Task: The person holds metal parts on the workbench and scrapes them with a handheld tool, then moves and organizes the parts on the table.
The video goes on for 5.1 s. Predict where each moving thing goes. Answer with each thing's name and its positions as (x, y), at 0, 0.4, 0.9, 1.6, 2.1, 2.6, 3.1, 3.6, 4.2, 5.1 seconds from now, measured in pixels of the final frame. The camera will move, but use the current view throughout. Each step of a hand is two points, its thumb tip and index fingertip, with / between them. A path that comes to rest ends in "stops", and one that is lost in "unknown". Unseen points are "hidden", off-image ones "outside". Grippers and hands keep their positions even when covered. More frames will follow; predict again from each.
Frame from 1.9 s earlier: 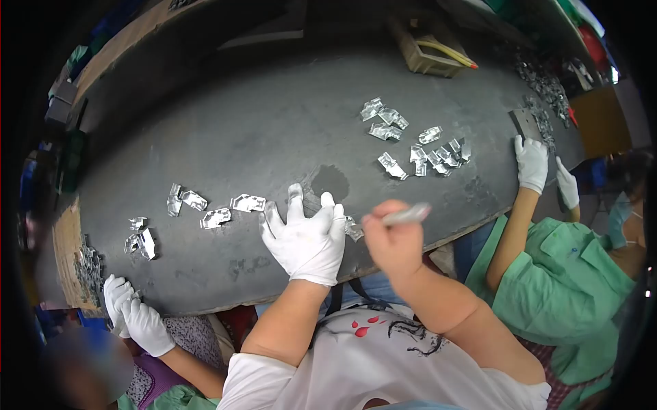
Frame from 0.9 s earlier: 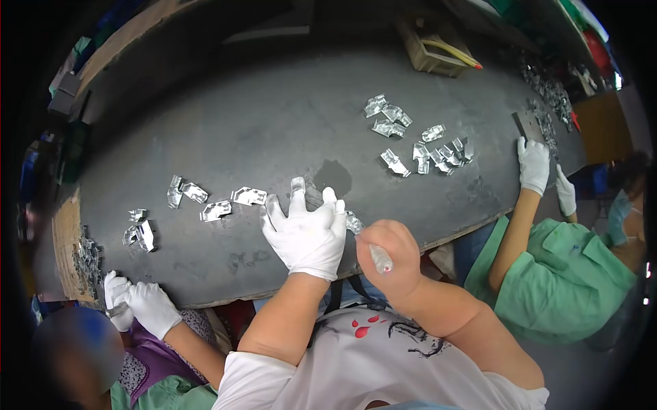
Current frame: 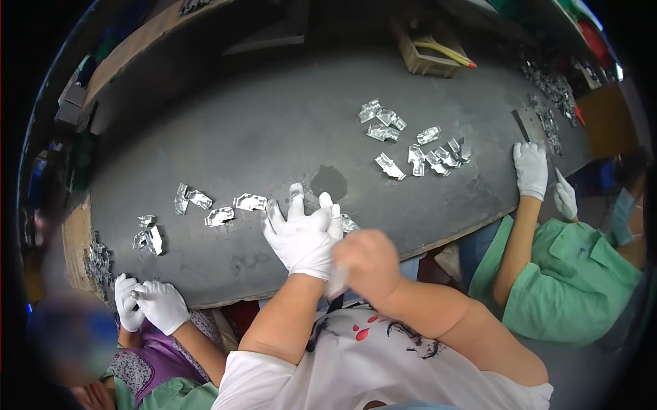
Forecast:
metal scraping tool with wrapped handle: (339, 275) (410, 215) (404, 197) (441, 225) (424, 187) (379, 167) (403, 205) (420, 230) (417, 232) (377, 232)
shiny metal part: (348, 223) (349, 225) (350, 226) (199, 208) (177, 216) (177, 216) (177, 216) (177, 216) (177, 216) hidden
shiny metal part: (390, 166) (390, 166) (390, 166) (390, 166) (390, 166) (370, 186) (343, 213) (324, 220) (334, 246) (338, 242)
left hand: (333, 211)/(326, 201) (330, 209)/(326, 204) (331, 209)/(326, 206) (176, 211)/(159, 204) (287, 238)/(274, 226) (285, 236)/(271, 226) (292, 229)/(278, 218) (335, 238)/(305, 216) (321, 227)/(312, 217) (322, 224)/(312, 213)
right hand: (338, 247)/(340, 248) (377, 217)/(383, 208) (382, 193)/(387, 187) (424, 218)/(433, 211) (405, 191)/(406, 176) (378, 183)/(382, 172) (382, 215)/(382, 205) (392, 235)/(397, 211) (391, 237)/(398, 219) (349, 234)/(354, 219)

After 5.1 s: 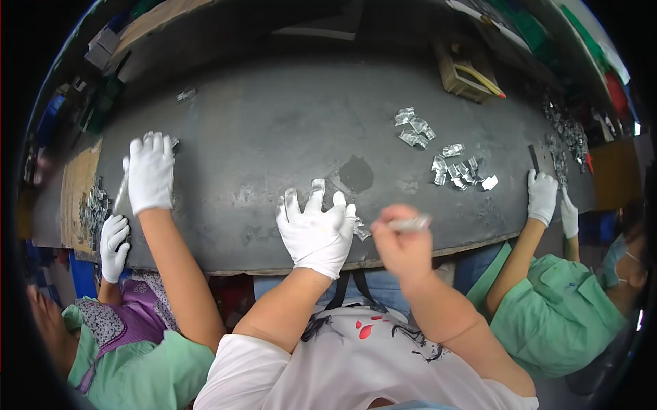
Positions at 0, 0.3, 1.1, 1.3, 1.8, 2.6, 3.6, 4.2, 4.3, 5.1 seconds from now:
metal scraping tool with wrapped handle: (400, 224) (402, 206) (425, 211) (432, 222) (348, 266) (440, 168) (407, 206) (412, 206) (438, 217) (430, 219)
shiny metal part: (359, 229) (360, 227) (360, 227) (360, 228) (356, 226) (217, 170) stops
shiny metal part: (439, 170) (439, 170) (439, 170) (439, 170) (439, 170) hidden (364, 228) stops
right hand: (374, 222)/(381, 209) (382, 205)/(390, 194) (405, 205)/(412, 201) (419, 215)/(425, 206) (349, 252)/(351, 242) (435, 174)/(440, 171) (381, 210)/(384, 205) (393, 204)/(400, 195) (409, 212)/(417, 199) (416, 212)/(421, 205)

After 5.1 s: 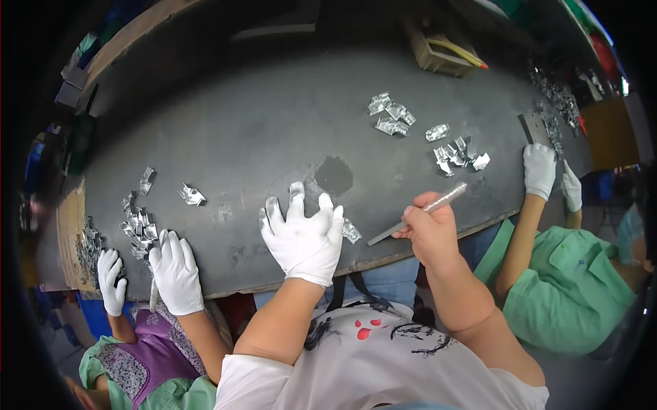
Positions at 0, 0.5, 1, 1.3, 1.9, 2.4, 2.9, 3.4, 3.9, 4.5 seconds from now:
metal scraping tool with wrapped handle: (419, 214) (322, 292) (447, 240) (443, 195) (371, 220) (431, 222) (376, 236) (415, 223) (395, 242) (401, 220)
shiny metal part: (350, 231) (351, 230) (339, 242) (239, 202) stops
shiny metal part: (443, 161) (443, 161) (443, 161) (443, 161) (369, 199) (349, 228) (347, 224) (352, 227) stops
left hand: (333, 212)/(324, 198) (335, 213)/(323, 200) (323, 220)/(319, 207) (329, 230)/(323, 208) (331, 220)/(321, 196) (335, 214)/(326, 195) (336, 211)/(328, 198) stops
right hand: (402, 209)/(408, 200) (330, 277)/(324, 265) (418, 232)/(425, 225) (428, 187)/(433, 174) (368, 227)/(375, 216) (394, 225)/(400, 205) (350, 230)/(357, 218) (381, 222)/(388, 213) (367, 229)/(372, 228) (371, 220)/(376, 215)

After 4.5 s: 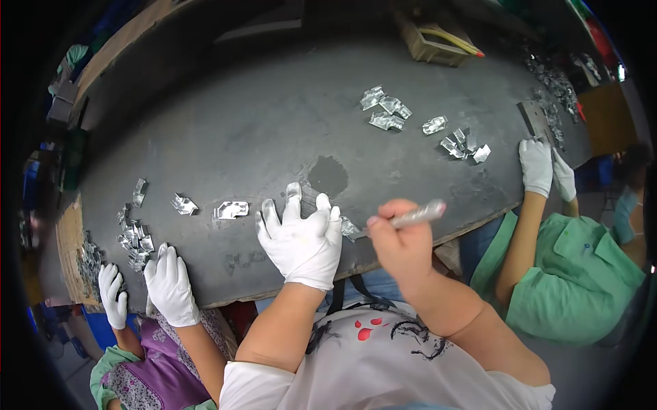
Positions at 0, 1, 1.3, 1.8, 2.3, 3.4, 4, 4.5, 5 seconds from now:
metal scraping tool with wrapped handle: (400, 220) (410, 223) (375, 265) (430, 210) (475, 221) (370, 109) (387, 225) (432, 216) (438, 234)
shiny metal part: (349, 229) (349, 229) (347, 225) (350, 229) (307, 219) (250, 212) (250, 212) (226, 195) (169, 208)
shiny metal part: (372, 97) (372, 97) (372, 97) (372, 97) (372, 97) (375, 94) (342, 179) (320, 229) (301, 220)
shiny metal part: (395, 107) (395, 107) (395, 107) (395, 107) (395, 107) hidden (394, 197) (433, 153) (433, 153)
left hand: (330, 211)/(322, 205) (329, 212)/(322, 208) (332, 213)/(323, 200) (332, 213)/(323, 201) (288, 201)/(274, 172) (336, 227)/(324, 203) (341, 204)/(314, 180) (303, 226)/(278, 193) (209, 173)/(191, 167)
right hand: (368, 222)/(373, 216) (375, 225)/(376, 217) (346, 253)/(348, 242) (403, 202)/(407, 196) (455, 212)/(462, 194) (361, 109)/(371, 95) (389, 225)/(382, 209) (399, 218)/(402, 199) (415, 227)/(421, 212)

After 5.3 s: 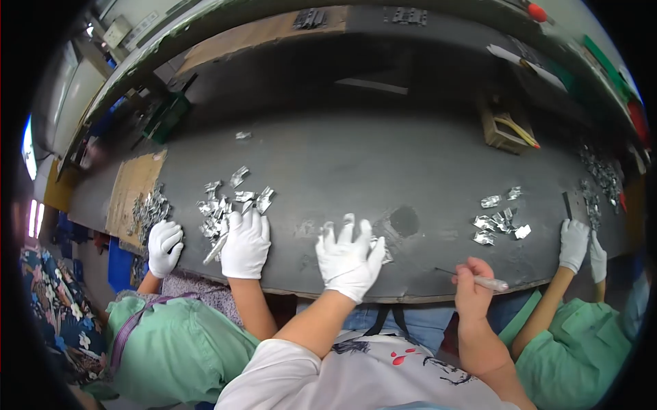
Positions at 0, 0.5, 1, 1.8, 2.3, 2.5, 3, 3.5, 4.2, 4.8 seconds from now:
metal scraping tool with wrapped handle: (476, 280) (469, 275) (449, 266) (457, 273) (479, 258) (465, 261) (457, 266) (482, 275) (465, 244) (442, 267)
shiny metal part: (382, 252) (406, 267) (409, 268) (410, 265) (411, 264) (410, 265) (413, 262) (414, 263) (315, 215) (315, 215)
shiny metal part: (483, 238) (483, 238) (483, 238) (483, 238) (483, 238) (483, 238) (483, 238) (483, 238) (457, 238) (404, 267)
left hand: (378, 243)/(366, 222) (404, 252)/(395, 240) (406, 251)/(397, 238) (406, 250)/(398, 237) (405, 243)/(398, 231) (406, 249)/(400, 237) (407, 247)/(399, 236) (406, 248)/(399, 237) (391, 257)/(385, 239) (397, 250)/(390, 237)
right hand: (460, 270)/(468, 260) (455, 270)/(471, 251) (426, 265)/(432, 249) (432, 271)/(444, 258) (466, 248)/(471, 242) (445, 257)/(452, 248) (430, 261)/(432, 256) (457, 268)/(461, 261) (460, 250)/(466, 253) (420, 264)/(424, 257)

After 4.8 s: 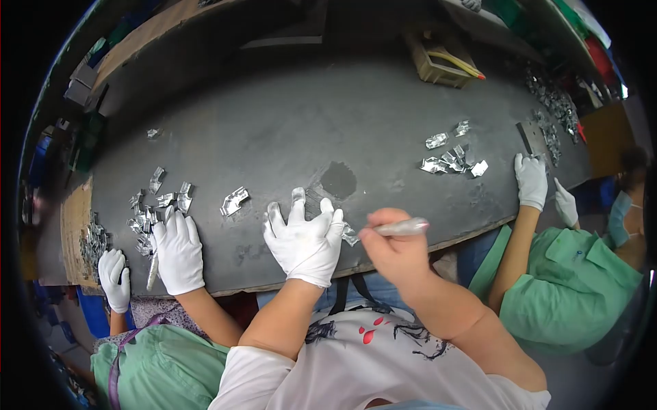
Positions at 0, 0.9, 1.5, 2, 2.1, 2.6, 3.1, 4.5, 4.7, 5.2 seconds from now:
metal scraping tool with wrapped handle: (392, 229) (372, 260) (356, 275) (413, 217) (406, 218) (447, 230) (444, 161) (404, 197) (400, 217) (437, 207)
shiny metal part: (349, 235) (348, 233) (350, 231) (351, 231) (350, 232) (350, 233) (253, 201) stops
shiny metal part: (434, 165) (434, 165) (434, 165) (434, 165) (434, 165) (434, 165) (433, 164) (361, 222) stops
left hand: (336, 216)/(325, 204) (336, 215)/(325, 202) (335, 215)/(325, 203) (337, 214)/(326, 204) (336, 214)/(327, 205) (336, 216)/(325, 206) (345, 227)/(340, 208) (346, 210)/(340, 202) (345, 209)/(340, 191) (346, 209)/(343, 189)
right hand: (363, 231)/(367, 221) (349, 253)/(353, 245) (352, 254)/(346, 248) (393, 215)/(398, 206) (381, 218)/(386, 210) (414, 227)/(419, 218) (440, 166)/(444, 159) (376, 203)/(379, 197) (375, 208)/(381, 203) (406, 206)/(413, 197)

